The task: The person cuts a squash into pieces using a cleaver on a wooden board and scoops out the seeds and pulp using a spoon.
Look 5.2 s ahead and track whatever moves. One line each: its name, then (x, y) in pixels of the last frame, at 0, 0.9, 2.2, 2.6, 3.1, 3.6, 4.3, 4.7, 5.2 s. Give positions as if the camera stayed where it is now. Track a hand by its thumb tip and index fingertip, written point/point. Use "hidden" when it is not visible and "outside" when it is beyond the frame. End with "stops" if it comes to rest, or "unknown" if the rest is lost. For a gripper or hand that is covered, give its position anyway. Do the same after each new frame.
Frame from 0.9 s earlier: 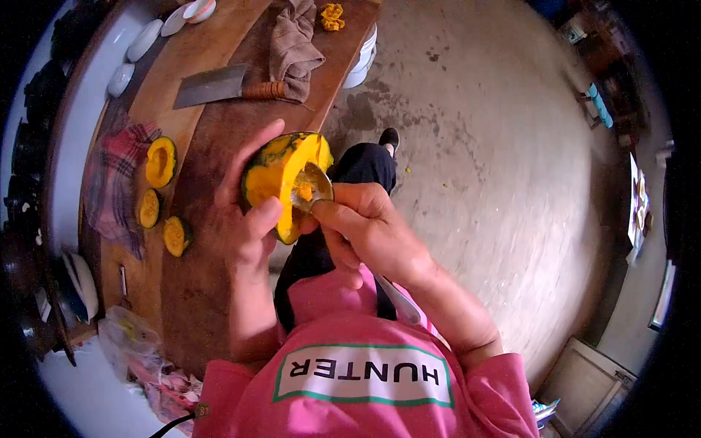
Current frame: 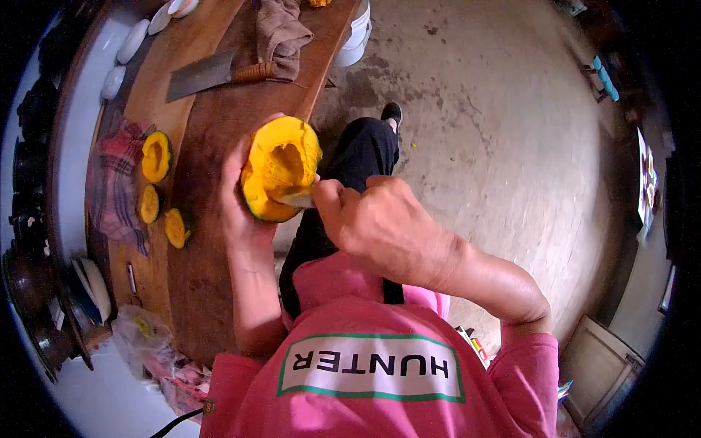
hollowed green-skinned squash half: (280, 168) (284, 165) (285, 170) (281, 167) (277, 159) (258, 160) (222, 138) (169, 104) (159, 113)
metal spoon: (300, 197) (301, 149) (296, 178) (302, 189) (301, 200) (369, 184) (401, 173) (396, 168) (385, 158)
left hand: (231, 146)/(269, 121) (225, 145)/(279, 128) (239, 153)/(266, 138) (262, 151)/(273, 125) (228, 139)/(263, 126) (208, 133)/(282, 112) (195, 132)/(212, 116) (163, 92)/(162, 93) (152, 106)/(147, 100)
right hand: (343, 216)/(339, 201) (341, 159)/(347, 146) (338, 191)/(335, 181) (334, 206)/(336, 203) (318, 215)/(320, 236) (378, 197)/(370, 219) (406, 181)/(393, 198) (402, 180)/(386, 195) (391, 172)/(371, 181)

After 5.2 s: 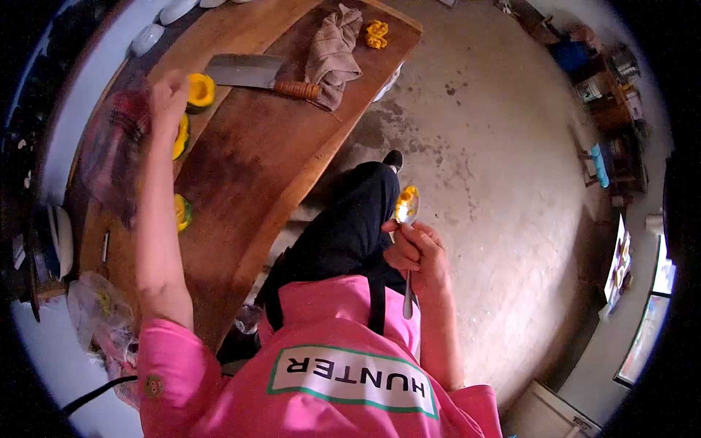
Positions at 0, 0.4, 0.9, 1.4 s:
metal spoon: (406, 210) (399, 205) (395, 193) (425, 101)
left hand: (188, 81)/(184, 73) (193, 159)/(193, 147) (340, 223)/(371, 198) (378, 128)/(429, 111)
right hand: (409, 224)/(390, 227) (401, 220)/(383, 224) (397, 214)/(378, 205) (431, 127)/(439, 137)

